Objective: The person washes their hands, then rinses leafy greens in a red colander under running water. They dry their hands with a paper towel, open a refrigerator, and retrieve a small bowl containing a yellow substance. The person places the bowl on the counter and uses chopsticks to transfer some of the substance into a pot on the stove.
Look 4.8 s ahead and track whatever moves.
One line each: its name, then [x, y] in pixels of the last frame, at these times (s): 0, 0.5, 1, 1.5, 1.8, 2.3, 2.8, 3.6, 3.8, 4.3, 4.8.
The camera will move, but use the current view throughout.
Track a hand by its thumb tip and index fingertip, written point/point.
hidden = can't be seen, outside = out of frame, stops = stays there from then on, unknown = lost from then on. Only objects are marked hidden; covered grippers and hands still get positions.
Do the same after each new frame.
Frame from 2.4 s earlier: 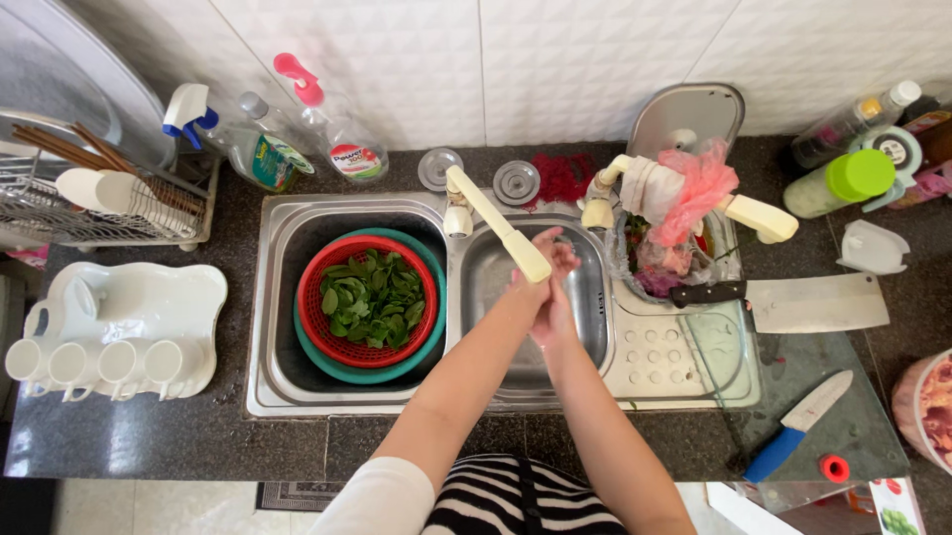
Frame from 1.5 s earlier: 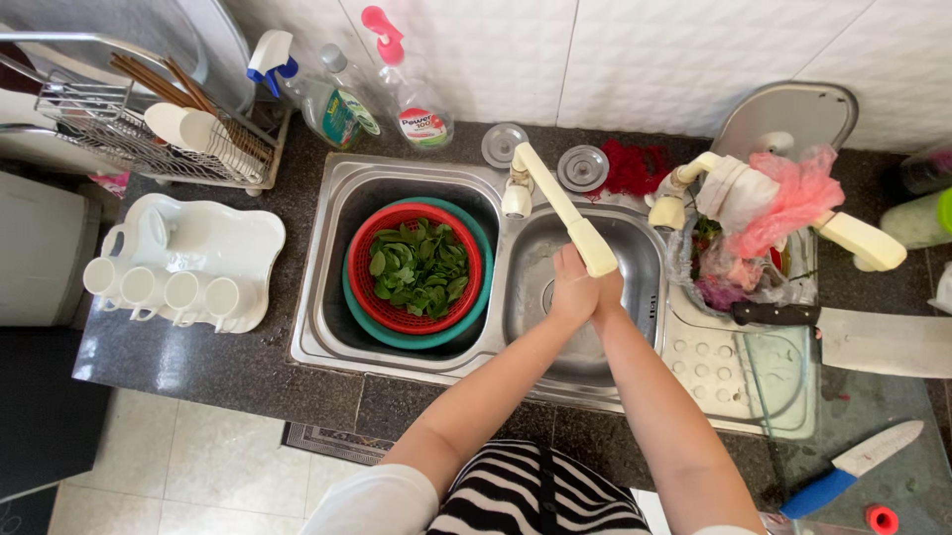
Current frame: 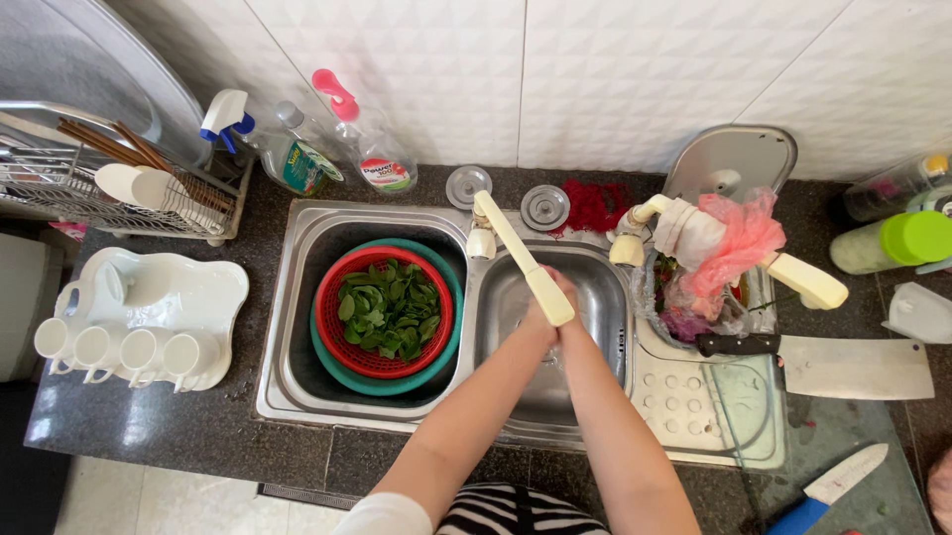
left hand: [558, 280]/[565, 284] [555, 289]/[550, 301] [549, 300]/[562, 301] [527, 288]/[545, 292] [514, 290]/[538, 286] [563, 301]/[555, 304] [577, 286]/[579, 283] [552, 291]/[562, 284] [542, 290]/[554, 286] [545, 321]/[545, 317] [318, 343]/[299, 330]
right hand: [549, 266]/[535, 269] [554, 289]/[541, 286] [523, 299]/[517, 308] [521, 283]/[523, 295] [533, 282]/[525, 285] [530, 327]/[526, 301] [551, 326]/[560, 295] [555, 289]/[561, 286] [540, 293]/[545, 283] [546, 307]/[545, 319] [538, 307]/[534, 306]

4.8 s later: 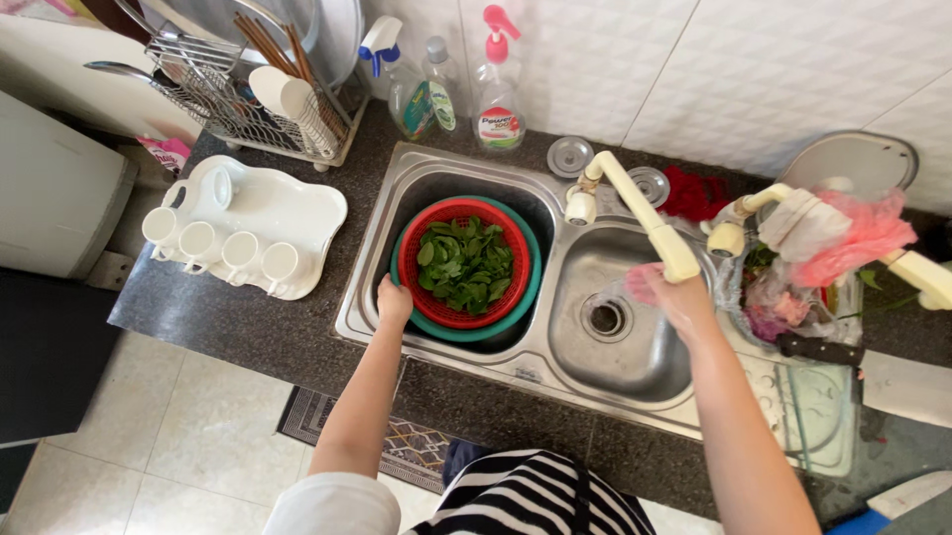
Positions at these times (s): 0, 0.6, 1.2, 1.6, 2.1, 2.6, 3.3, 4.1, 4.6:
red colander of leafy greens: [464, 263] [466, 261] [500, 266] [562, 295] [589, 290] [668, 310] [671, 311] [585, 291] [600, 294]
left hand: [402, 277]/[385, 263] [417, 269]/[398, 259] [430, 261]/[428, 254] [485, 277]/[484, 270] [510, 280]/[509, 273] [659, 271]/[670, 264] [673, 270]/[680, 268] [523, 313]/[528, 297] [532, 318]/[539, 300]
right hand: [645, 268]/[637, 269] [652, 274]/[643, 271] [655, 265]/[645, 265] [646, 286]/[647, 279] [669, 271]/[666, 262] [757, 348]/[755, 341] [755, 357]/[750, 353] [642, 261]/[640, 252] [662, 252]/[653, 270]

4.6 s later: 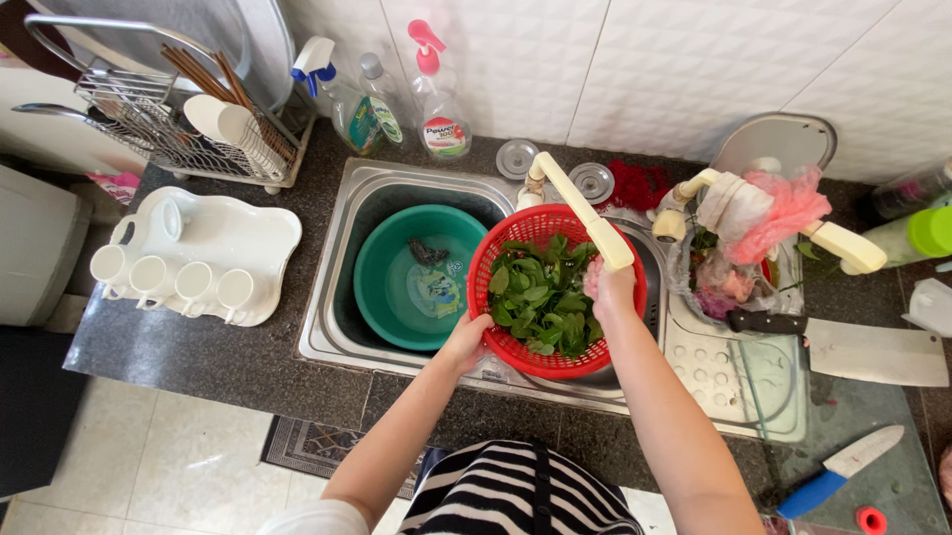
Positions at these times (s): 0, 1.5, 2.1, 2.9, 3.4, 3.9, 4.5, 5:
red colander of leafy greens: [555, 291] [604, 274] [598, 272] [624, 314] [635, 333] [759, 387] [781, 392] [781, 392]
left hand: [491, 321]/[497, 303] [536, 299]/[542, 285] [528, 292]/[533, 279] [621, 254]/[631, 252] [612, 256]/[617, 261] [603, 277]/[610, 273] [596, 256]/[599, 258] [561, 243]/[602, 254]
right hand: [608, 245]/[601, 263] [585, 259]/[583, 248] [623, 264]/[614, 266] [666, 370]/[667, 357] [684, 387]/[687, 372] [835, 441]/[832, 431] [864, 432]/[890, 438] [580, 240]/[571, 237]

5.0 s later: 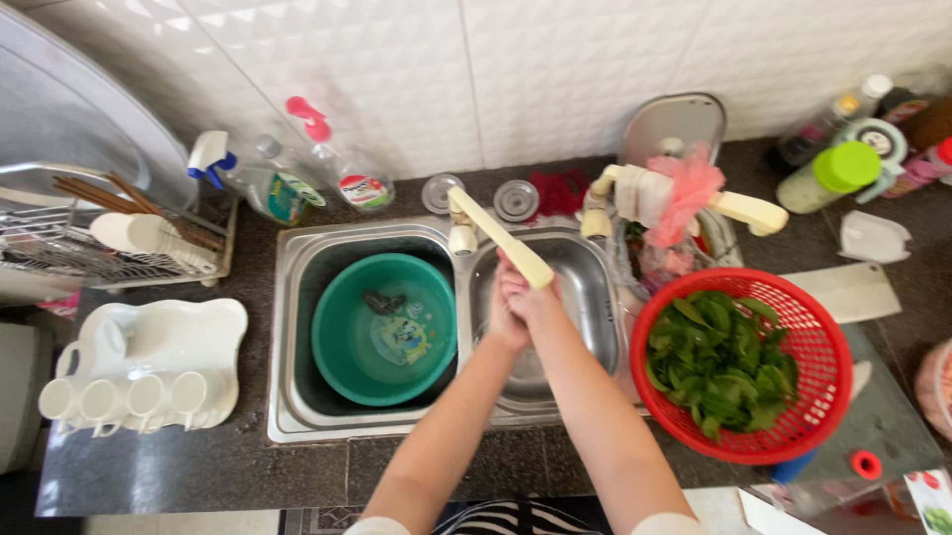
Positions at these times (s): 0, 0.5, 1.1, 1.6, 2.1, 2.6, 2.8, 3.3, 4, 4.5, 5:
left hand: [493, 269]/[535, 270] [519, 261]/[531, 277] [562, 277]/[562, 277] [537, 273]/[558, 274] [553, 272]/[549, 272] [506, 272]/[516, 273] [444, 298]/[455, 315] [367, 333]/[379, 350] [295, 365]/[310, 389] [371, 467]/[372, 438] outside
right hand: [518, 258]/[510, 256] [503, 259]/[509, 260] [532, 314]/[534, 284] [544, 271]/[549, 261] [555, 284]/[543, 279] [564, 281]/[550, 284] [515, 254]/[501, 255] [468, 246]/[489, 242] [467, 265]/[470, 296] [435, 388]/[429, 378] [243, 476]/[240, 453]

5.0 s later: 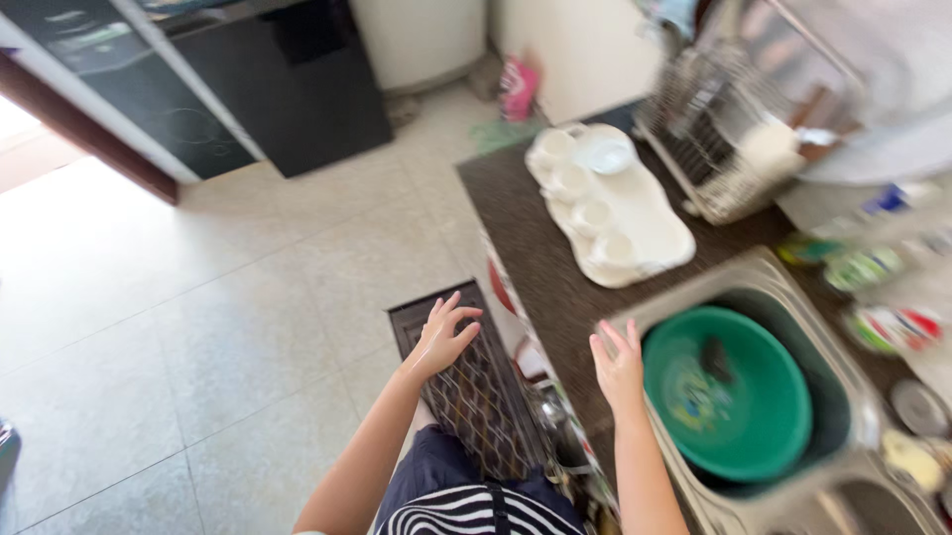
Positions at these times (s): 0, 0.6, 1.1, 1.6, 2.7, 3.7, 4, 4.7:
left hand: [474, 330]/[476, 315] [217, 207]/[220, 204] [128, 11]/[123, 5] outside outside outside outside outside
right hand: [593, 341]/[602, 326] [340, 169]/[341, 166] outside outside outside outside outside outside

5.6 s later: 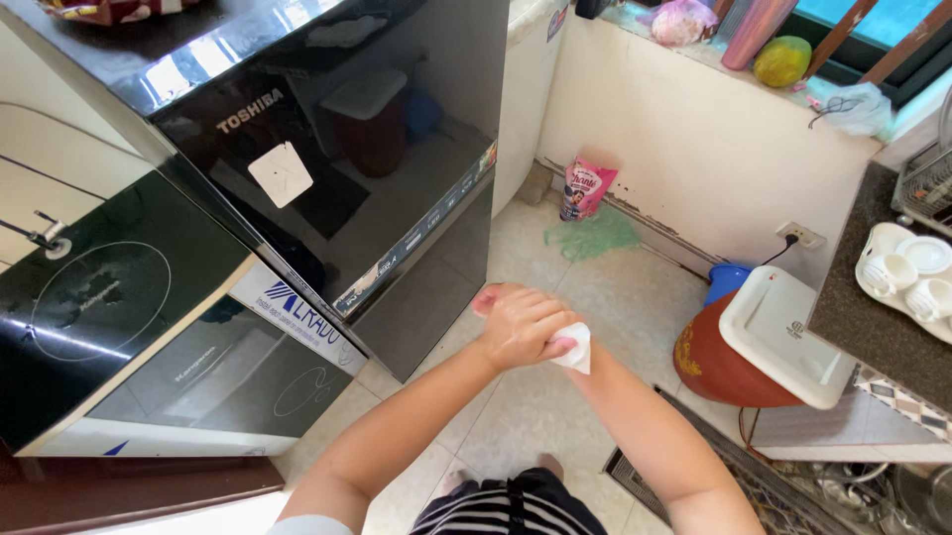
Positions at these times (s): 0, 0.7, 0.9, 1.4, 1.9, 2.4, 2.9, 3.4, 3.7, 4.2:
white paper towel: [573, 346] [519, 271] [560, 283] [518, 320] [455, 349] [503, 306] [563, 266] [449, 298] [402, 329] [371, 317]
left hand: [576, 337]/[576, 316] [499, 248]/[513, 242] [488, 214]/[477, 203] [559, 184]/[562, 155] [561, 253]/[565, 239] [539, 298]/[542, 278] [544, 302]/[555, 274] [444, 291]/[449, 284] [382, 292]/[404, 291] [358, 303]/[370, 306]
right hand: [489, 300]/[480, 299] [534, 271]/[520, 252] [571, 273]/[552, 256] [533, 295]/[496, 315] [455, 363]/[445, 316] [508, 302]/[493, 285] [561, 275]/[558, 259] [446, 330]/[444, 302] [427, 368]/[414, 363] [494, 366]/[485, 370]

